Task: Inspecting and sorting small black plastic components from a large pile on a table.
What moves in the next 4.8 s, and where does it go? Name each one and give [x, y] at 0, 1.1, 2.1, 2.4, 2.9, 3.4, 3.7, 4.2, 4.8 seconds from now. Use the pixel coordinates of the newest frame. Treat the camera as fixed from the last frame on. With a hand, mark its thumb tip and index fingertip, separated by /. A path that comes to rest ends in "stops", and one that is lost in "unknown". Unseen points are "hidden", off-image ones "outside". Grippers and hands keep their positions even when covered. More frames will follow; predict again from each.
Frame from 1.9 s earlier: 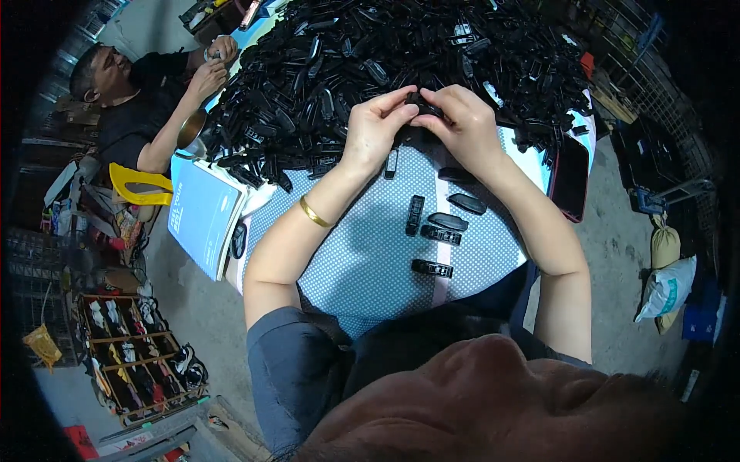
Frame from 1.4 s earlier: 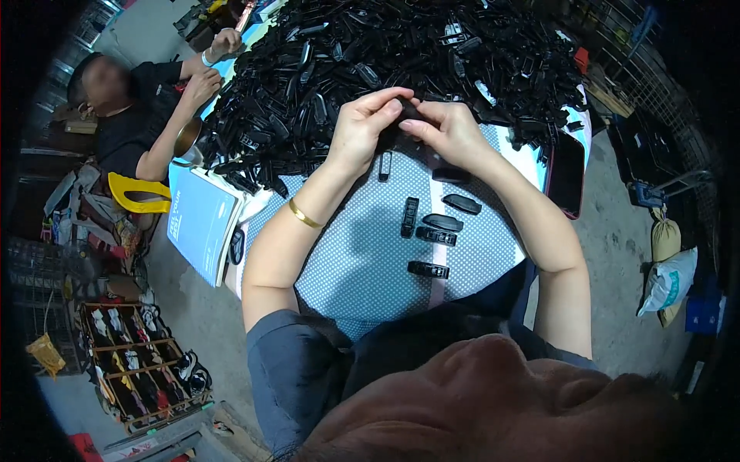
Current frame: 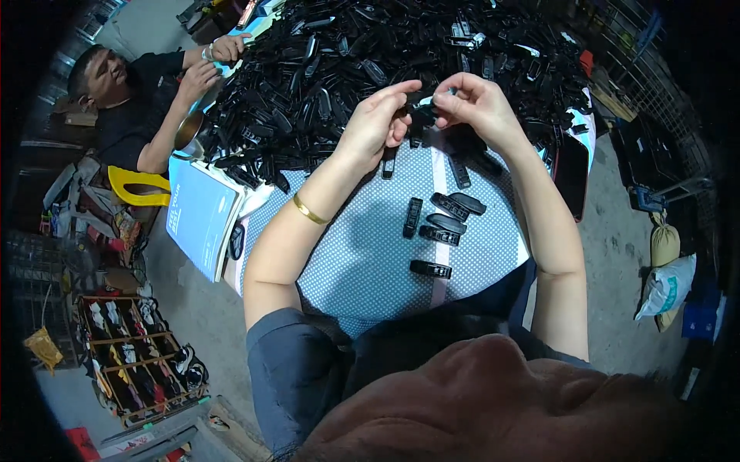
black plastic clip: [421, 105] [415, 91] [422, 103] [430, 175] [429, 198] stops
black plastic clip: hidden hidden hidden hidden [440, 168] [431, 110] [418, 98] [417, 97] [418, 105]
left hand: [402, 96]/[415, 88] [414, 99]/[414, 76] [408, 94]/[421, 83] [443, 168]/[448, 152] [440, 156]/[435, 145] [422, 114]/[423, 100] [414, 107]/[414, 93] [409, 103]/[410, 86] [405, 97]/[416, 87]
right hand: [432, 99]/[430, 91] [430, 101]/[426, 86] [415, 122]/[420, 112] [476, 151]/[481, 125] [453, 131]/[450, 106] [435, 99]/[437, 82] [426, 106]/[422, 87] [428, 109]/[424, 87] [414, 122]/[418, 104]

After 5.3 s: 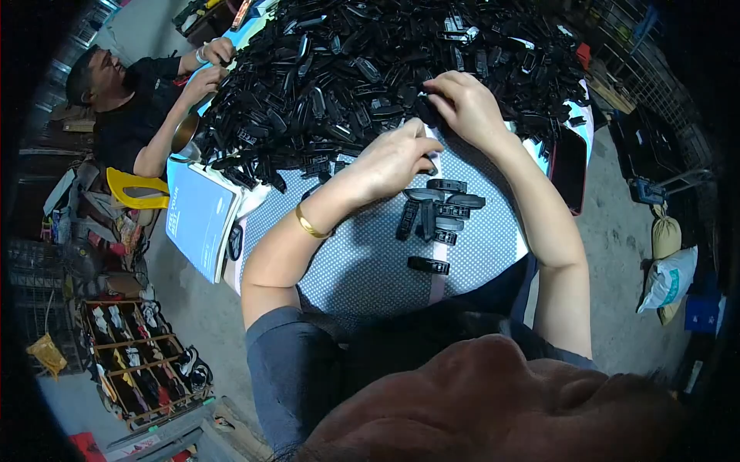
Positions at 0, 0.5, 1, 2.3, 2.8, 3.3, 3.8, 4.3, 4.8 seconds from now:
black plastic clip: [430, 159] [398, 95] [379, 90] [401, 89] [403, 96] [397, 253] stops
black plastic clip: hidden hidden hidden hidden hidden [434, 139] [409, 90] [408, 90] [406, 95]
left hand: [433, 168]/[435, 156] [386, 100]/[388, 84] [387, 95]/[391, 81] [397, 90]/[395, 72] [398, 90]/[408, 79] [422, 146]/[426, 128] [406, 102]/[403, 83] [399, 94]/[399, 73] [391, 85]/[403, 75]
right hand: [432, 101]/[429, 87] [423, 74]/[417, 56] [419, 68]/[415, 46] [409, 100]/[413, 77] [406, 113]/[408, 95] [462, 159]/[455, 138] [423, 87]/[418, 82] [412, 93]/[416, 84] [401, 110]/[403, 100]

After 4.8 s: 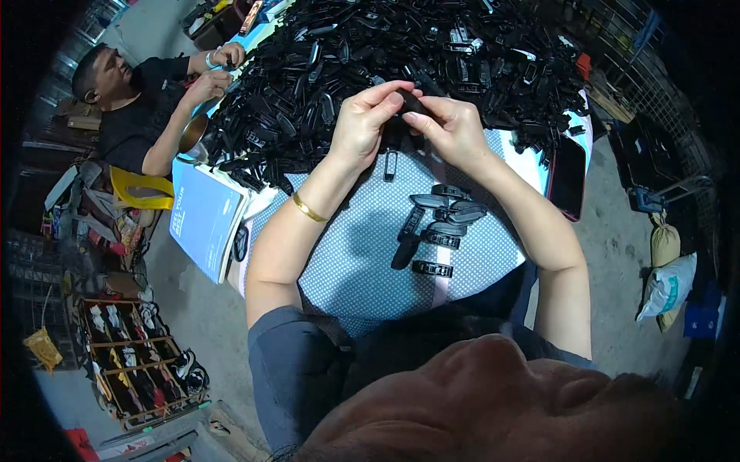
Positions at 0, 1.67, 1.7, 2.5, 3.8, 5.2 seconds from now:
black plastic clip: [412, 104] [447, 229] stops
black plastic clip: hidden [409, 98] [409, 98] [401, 213] [387, 219] [387, 219]
black plastic clip: hidden hidden hidden hidden [404, 95] [422, 186]
left hand: [398, 94]/[410, 84] [401, 96]/[404, 81] [401, 96]/[404, 80] [423, 201]/[427, 190] [401, 101]/[398, 78] [439, 169]/[434, 160]
right hand: [407, 118]/[409, 108] [413, 106]/[417, 89] [410, 107]/[416, 90] [417, 164]/[404, 145] [411, 109]/[410, 86] [439, 67]/[430, 51]

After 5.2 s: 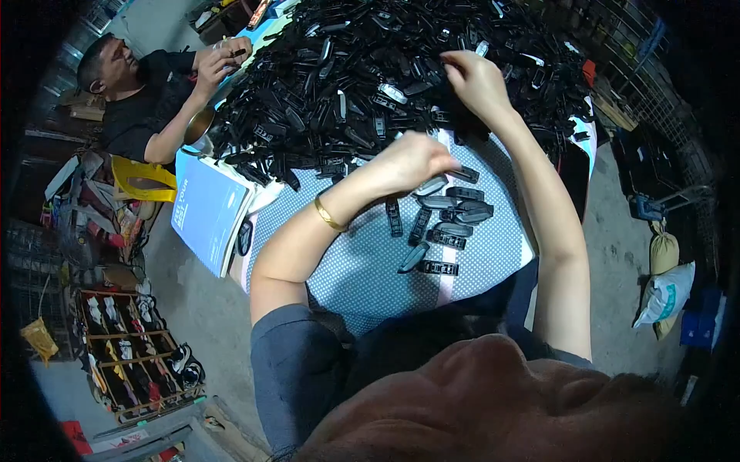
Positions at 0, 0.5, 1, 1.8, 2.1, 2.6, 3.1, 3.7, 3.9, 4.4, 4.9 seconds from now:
black plastic clip: hidden hidden hidden [410, 101] [413, 110] [413, 94] [424, 110] [428, 105] [426, 101] [428, 101] [433, 123]
left hand: [449, 170]/[444, 161] [418, 144]/[419, 138] [420, 145]/[416, 133] [423, 109]/[418, 94] [429, 118]/[413, 109] [418, 101]/[424, 93] [417, 103]/[432, 113] [421, 108]/[429, 92] [418, 106]/[425, 93] [419, 100]/[423, 84] [420, 123]/[424, 112]
right hand: [452, 70]/[444, 53] [417, 56]/[405, 42] [448, 84]/[445, 71] [460, 55]/[462, 41] [422, 30]/[428, 15] [430, 90]/[414, 65] [435, 116]/[427, 97] [445, 105]/[433, 88] [439, 108]/[433, 92] [429, 110]/[433, 92] [446, 128]/[437, 113]

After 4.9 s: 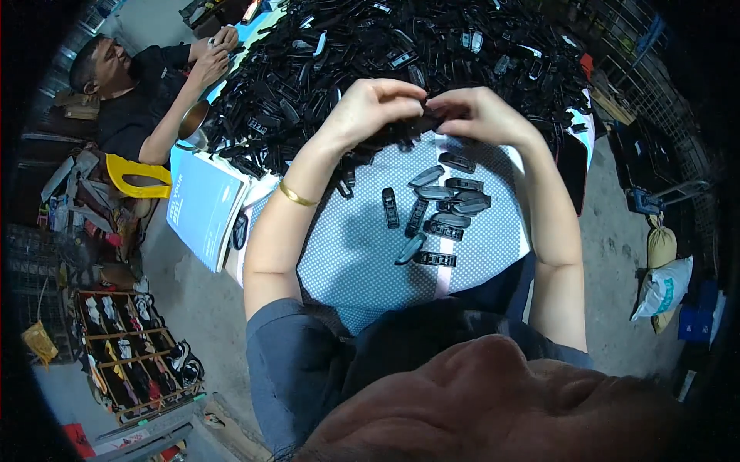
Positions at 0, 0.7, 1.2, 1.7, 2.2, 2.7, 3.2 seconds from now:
black plastic clip: [428, 112] [430, 211] stops
black plastic clip: hidden [416, 124] [408, 101] [418, 89] [425, 96] [425, 102] [433, 118]
left hand: [414, 112]/[419, 102] [408, 129]/[407, 112] [411, 102]/[416, 89] [410, 94]/[410, 77] [418, 93]/[418, 75] [415, 93]/[425, 81] [433, 135]/[433, 119]
right hand: [441, 118]/[432, 103] [476, 92]/[460, 76] [449, 93]/[437, 81] [423, 106]/[422, 83] [417, 110]/[427, 87] [411, 116]/[419, 104] [465, 89]/[450, 70]

